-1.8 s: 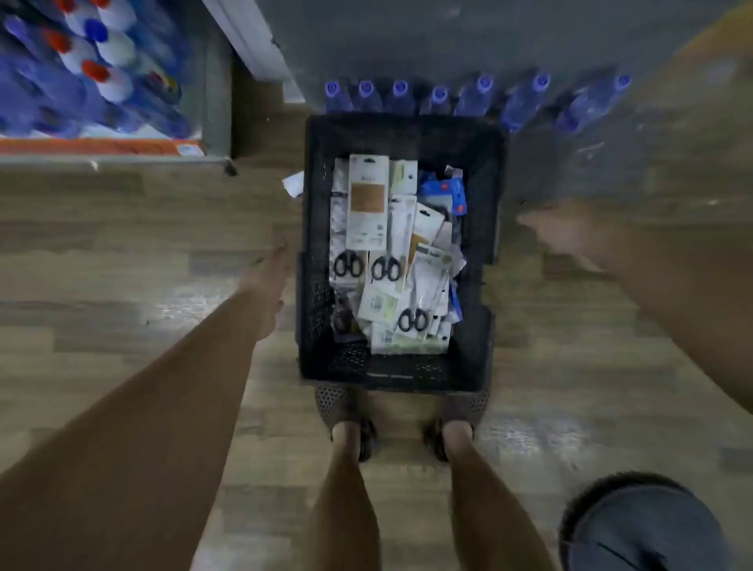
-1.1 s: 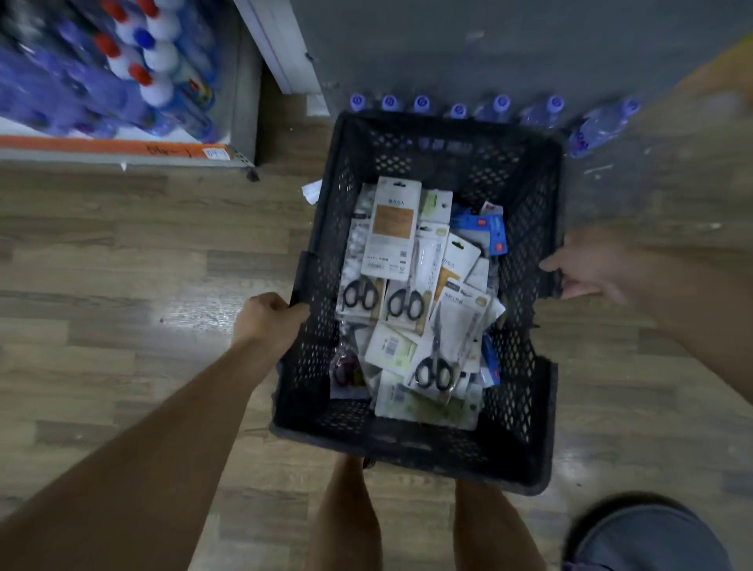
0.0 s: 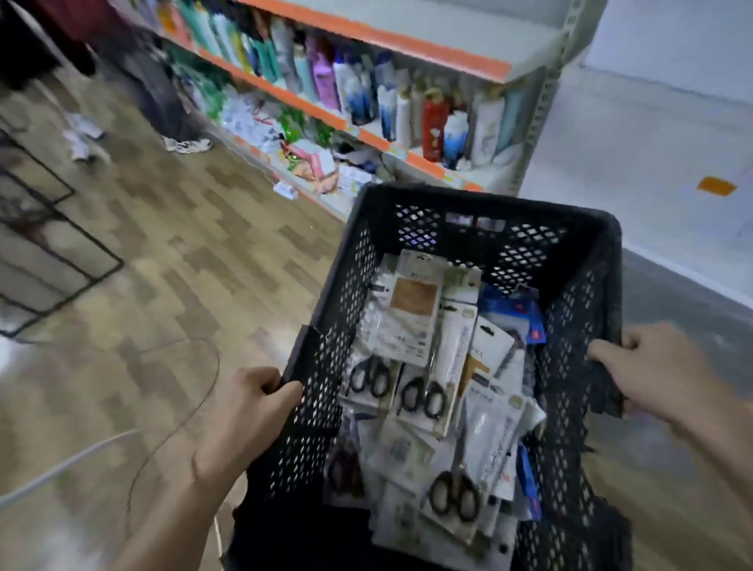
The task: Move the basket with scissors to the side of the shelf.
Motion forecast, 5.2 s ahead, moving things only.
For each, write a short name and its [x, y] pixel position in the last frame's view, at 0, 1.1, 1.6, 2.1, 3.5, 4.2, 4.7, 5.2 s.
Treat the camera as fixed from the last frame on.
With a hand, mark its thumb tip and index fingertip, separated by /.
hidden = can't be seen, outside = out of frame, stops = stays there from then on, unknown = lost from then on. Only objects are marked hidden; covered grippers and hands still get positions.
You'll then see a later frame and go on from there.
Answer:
black plastic basket: [445, 389] outside outside outside outside outside outside outside
left hand: [292, 386]/[260, 403] outside outside outside outside outside outside outside
right hand: [592, 351]/[635, 371] outside outside outside outside outside outside outside

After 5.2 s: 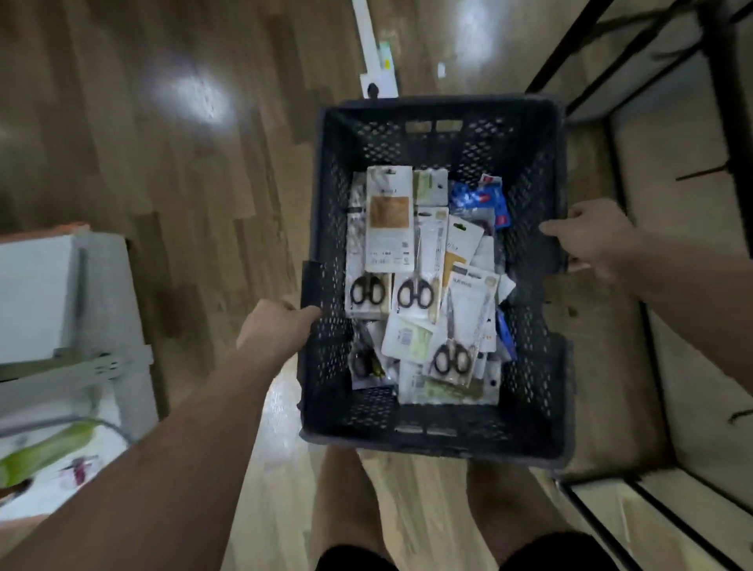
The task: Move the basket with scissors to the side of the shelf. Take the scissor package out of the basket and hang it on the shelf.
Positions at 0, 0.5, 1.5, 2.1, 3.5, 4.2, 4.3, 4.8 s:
black plastic basket: [438, 280] [436, 283] [432, 308] stops
left hand: [319, 308]/[303, 337] [354, 329]/[348, 346] outside unknown
right hand: [537, 226]/[549, 236] [504, 252]/[519, 257] outside unknown

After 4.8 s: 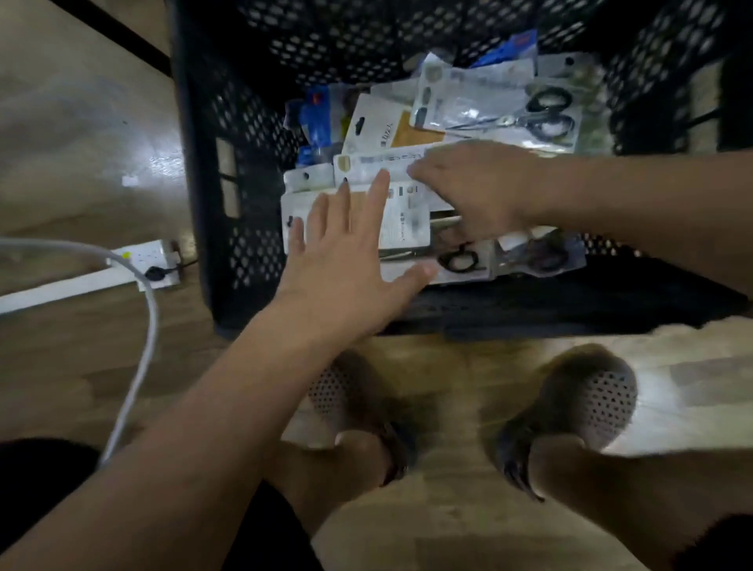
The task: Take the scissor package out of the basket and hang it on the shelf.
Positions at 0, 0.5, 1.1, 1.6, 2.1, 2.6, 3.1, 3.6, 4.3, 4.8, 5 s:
white scissor package: [355, 218] [414, 233] [407, 249] [436, 222] [396, 120] [410, 90] [405, 127] [412, 119] hidden hidden hidden
white scissor package: [406, 168] [425, 185] [421, 191] [437, 136] [451, 67] [461, 119] [456, 119] [450, 120] hidden hidden hidden
left hand: [437, 255]/[386, 161] [398, 241]/[386, 159] [405, 259]/[414, 199] [423, 170]/[405, 179] [378, 166]/[373, 111] [395, 145]/[410, 105] [401, 112]/[399, 104] [404, 107]/[418, 105] unknown
right hand: [431, 248]/[416, 172] [474, 209]/[467, 171] [460, 202]/[473, 180] [479, 147]/[470, 132] [476, 166]/[464, 167] [462, 157]/[456, 162] [461, 149]/[446, 146] [447, 134]/[434, 141] unknown

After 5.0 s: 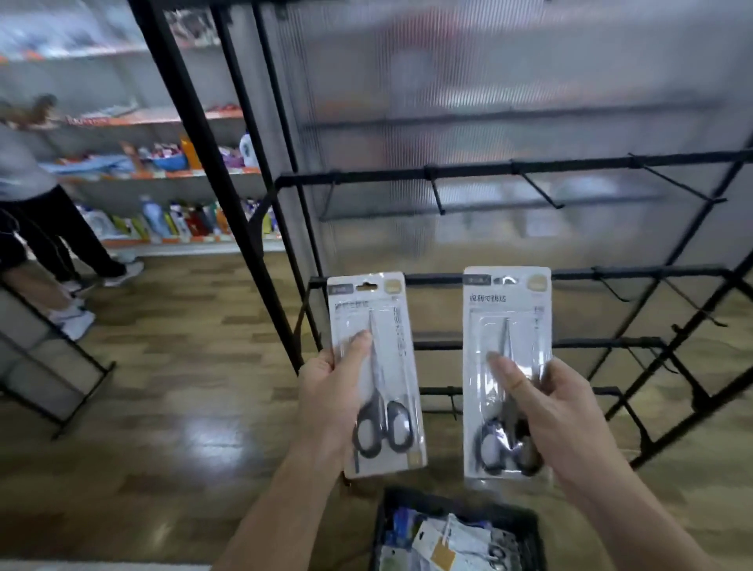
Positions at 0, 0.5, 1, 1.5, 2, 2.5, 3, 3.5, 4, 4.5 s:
white scissor package: [376, 373] [381, 321] [281, 247] [290, 201] [278, 200] stops
white scissor package: [507, 374] [481, 331] [373, 297] [318, 278] [322, 271] [334, 240] [322, 263] [313, 269] [316, 272] [325, 257]
left hand: [371, 337]/[384, 344] [347, 290]/[354, 293] [309, 242]/[318, 252] [326, 201]/[331, 222] [327, 268]/[321, 264] [296, 295]/[299, 282] [282, 281]/[285, 279] [282, 293]/[284, 289] [268, 293]/[269, 288] [282, 296]/[283, 291]
right hand: [500, 364]/[502, 378] [471, 314]/[469, 319] [367, 282]/[377, 297] [316, 271]/[328, 271] [320, 263]/[335, 283] [325, 230]/[331, 244] [321, 268]/[327, 259] [310, 263]/[319, 274] [313, 266]/[323, 274] [320, 243]/[337, 271]

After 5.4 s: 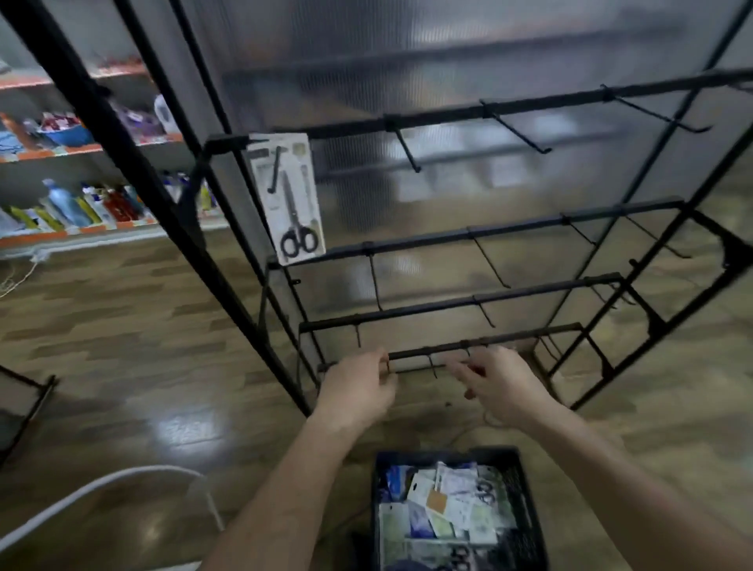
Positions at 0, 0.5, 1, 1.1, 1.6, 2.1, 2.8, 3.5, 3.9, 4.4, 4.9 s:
white scissor package: [441, 556] [441, 556] [441, 556] [441, 556] [440, 558] [460, 553] [445, 535] [459, 524] [456, 493] [462, 527] [465, 493]
white scissor package: hidden hidden hidden hidden hidden hidden [417, 538] [424, 495] [411, 476] [418, 532] [425, 518]
left hand: [398, 370]/[393, 355] [462, 525]/[450, 506] [451, 536]/[442, 524] [448, 541]/[438, 531] [414, 558]/[414, 539] [439, 551]/[433, 532] [411, 533]/[407, 531] [420, 489]/[418, 491] [395, 463]/[400, 467] [408, 509]/[415, 515] [417, 487]/[415, 490]
right hand: [446, 367]/[462, 386] [527, 520]/[516, 491] [500, 551]/[505, 544] [489, 546]/[497, 545] [446, 556]/[453, 536] [476, 553]/[476, 547] [467, 544]/[463, 538] [466, 547]/[469, 547] [451, 509]/[454, 512] [454, 543]/[459, 551] [460, 512]/[465, 516]

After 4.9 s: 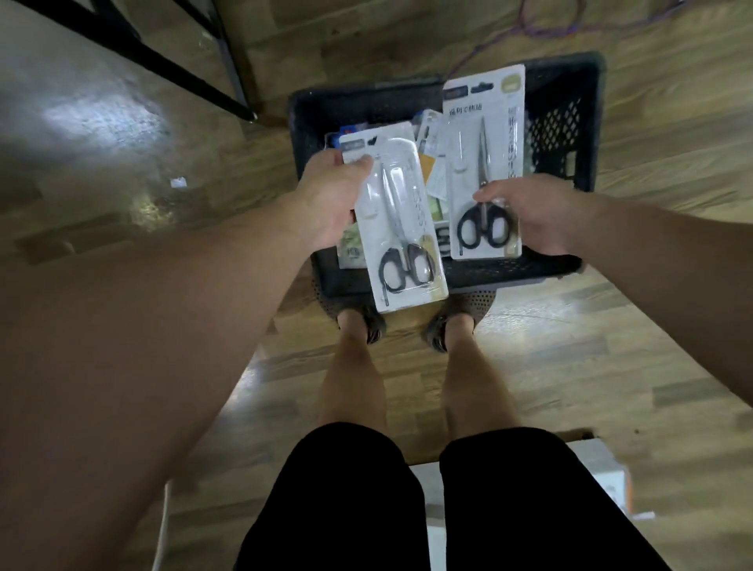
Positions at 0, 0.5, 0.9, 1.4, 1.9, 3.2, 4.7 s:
white scissor package: [484, 162] [451, 237] outside hidden hidden hidden hidden
white scissor package: [394, 217] [387, 278] [455, 174] hidden hidden hidden hidden
left hand: [376, 161]/[373, 167] [341, 240]/[344, 263] [336, 73]/[365, 30] unknown
right hand: [466, 199]/[472, 203] [438, 274]/[431, 282] [645, 269]/[602, 304] unknown

